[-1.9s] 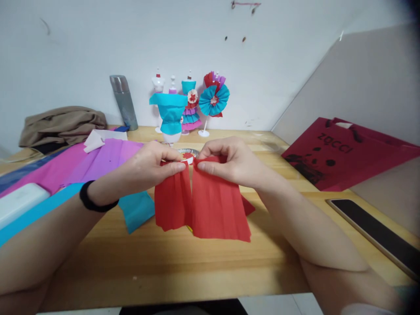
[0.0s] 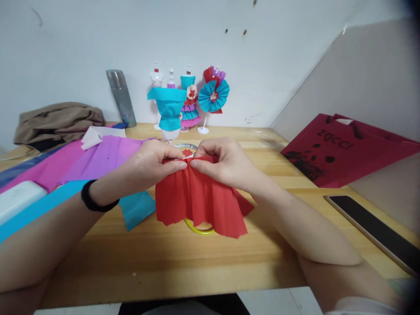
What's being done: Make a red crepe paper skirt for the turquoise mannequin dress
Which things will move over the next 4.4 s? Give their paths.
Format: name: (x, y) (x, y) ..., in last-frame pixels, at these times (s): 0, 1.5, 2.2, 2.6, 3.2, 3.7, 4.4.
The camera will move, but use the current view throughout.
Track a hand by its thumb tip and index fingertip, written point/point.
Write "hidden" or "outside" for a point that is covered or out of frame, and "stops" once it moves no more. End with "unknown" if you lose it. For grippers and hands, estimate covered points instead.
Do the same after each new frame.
right hand: (189, 162)/(202, 168) (190, 160)/(204, 169) (194, 160)/(200, 165) (191, 160)/(194, 164) (191, 161)/(191, 165) (190, 160)/(199, 161) (190, 160)/(202, 160)

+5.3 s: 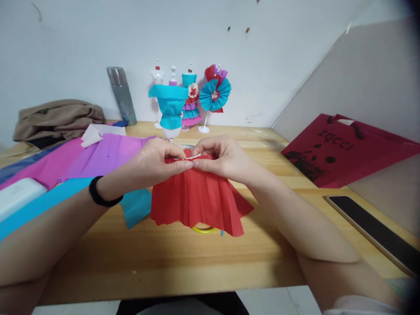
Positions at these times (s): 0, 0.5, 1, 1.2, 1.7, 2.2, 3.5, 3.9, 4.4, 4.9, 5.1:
red crepe paper skirt: (196, 198) (195, 195) (197, 192) (197, 190) stops
left hand: (189, 163)/(173, 174) (181, 158)/(170, 172) (180, 154)/(171, 168) (179, 154)/(171, 167) (180, 154)/(173, 168) (182, 157)/(172, 169) (184, 156)/(172, 169) (185, 156)/(174, 170) (185, 157)/(171, 170) (185, 154)/(178, 167) (185, 155)/(175, 169)
right hand: (188, 164)/(193, 166) (191, 161)/(190, 156) (191, 156)/(195, 152) (192, 156)/(201, 156) (191, 157)/(199, 163) (191, 158)/(199, 163) (191, 157)/(204, 159) (190, 157)/(206, 159) (188, 156)/(208, 157) (196, 154)/(209, 157) (195, 157)/(204, 160)

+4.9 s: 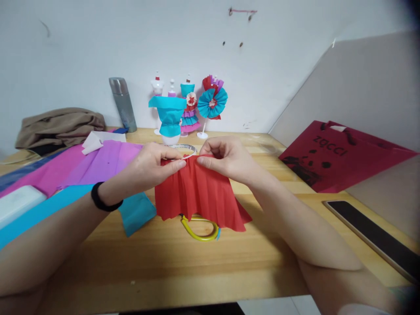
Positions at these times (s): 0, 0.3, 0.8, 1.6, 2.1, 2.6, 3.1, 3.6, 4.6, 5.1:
red crepe paper skirt: (198, 192) (198, 193) (197, 193) (192, 193) (198, 196) (202, 188) (204, 183) (200, 186) (200, 172) (200, 163)
thin white tape roll: (184, 151) (185, 151) (185, 151) (187, 156) (188, 158) (192, 150) (197, 145) (194, 151) (195, 139) (193, 132)
left hand: (184, 161)/(178, 173) (184, 161)/(174, 175) (184, 162)/(170, 176) (188, 171)/(176, 182) (187, 169)/(173, 180) (180, 138)/(183, 141) (186, 145)/(186, 152) (186, 150)/(181, 159) (171, 148)/(172, 144) (162, 141)/(163, 148)
right hand: (194, 161)/(207, 163) (194, 164)/(203, 166) (193, 163)/(204, 164) (189, 169)/(212, 163) (196, 156)/(203, 157) (207, 155)/(216, 166) (211, 147)/(218, 161) (204, 152)/(210, 165) (201, 145)/(203, 154) (204, 143)/(200, 147)

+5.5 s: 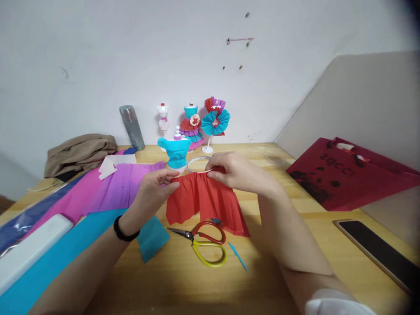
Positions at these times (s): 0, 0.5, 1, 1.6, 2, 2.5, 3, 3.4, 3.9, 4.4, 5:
red crepe paper skirt: (204, 198) (206, 190) (202, 184) (198, 183) (196, 180) stops
thin white tape roll: (199, 164) (203, 159) (196, 150) (194, 147) hidden hidden hidden hidden hidden hidden hidden
left hand: (180, 184)/(179, 175) (175, 180)/(177, 185) (170, 169)/(169, 172) (169, 166)/(165, 166) (170, 160)/(165, 161) (170, 158)/(165, 159) (172, 158)/(169, 157) (171, 158)/(170, 157) (173, 158)/(174, 155) (173, 157)/(168, 155) (172, 156)/(172, 162)
right hand: (211, 172)/(208, 178) (210, 168)/(209, 176) (205, 157)/(203, 165) (198, 155)/(197, 162) (194, 153)/(193, 160) (190, 153)/(192, 158) stops

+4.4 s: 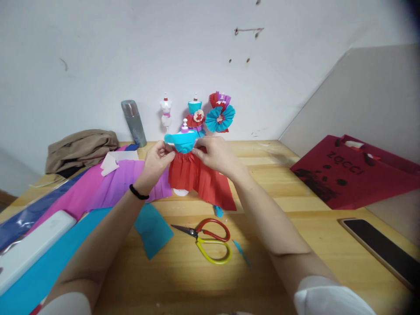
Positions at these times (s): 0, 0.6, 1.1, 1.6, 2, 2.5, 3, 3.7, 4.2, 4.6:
left hand: (177, 153)/(172, 151) (177, 153)/(176, 158) (187, 158)/(182, 159) (188, 158)/(184, 155) (187, 159)/(183, 156) (185, 158)/(187, 153) (184, 162)/(188, 152) (186, 156)/(185, 152) (191, 162)/(188, 155) (186, 158)/(184, 154)

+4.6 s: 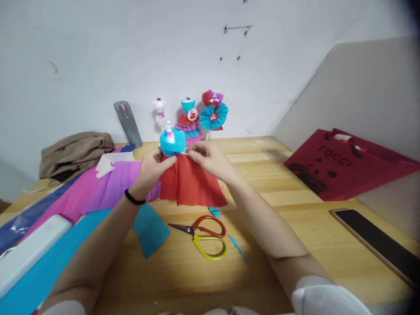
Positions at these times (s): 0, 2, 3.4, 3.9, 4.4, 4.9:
red crepe paper skirt: (190, 182) (185, 190) stops
mannequin with turquoise bodice: (172, 144) (165, 157) (169, 151) stops
thin white tape roll: hidden (190, 154) (195, 150) (194, 147) stops
left hand: (179, 158)/(177, 153) (171, 173)/(169, 158) (172, 170)/(171, 155) (176, 171)/(173, 156) stops
right hand: (188, 152)/(186, 156) (184, 163)/(185, 162) (185, 164)/(180, 165) (187, 165)/(183, 168) (188, 167)/(183, 168) (187, 165)/(181, 165)

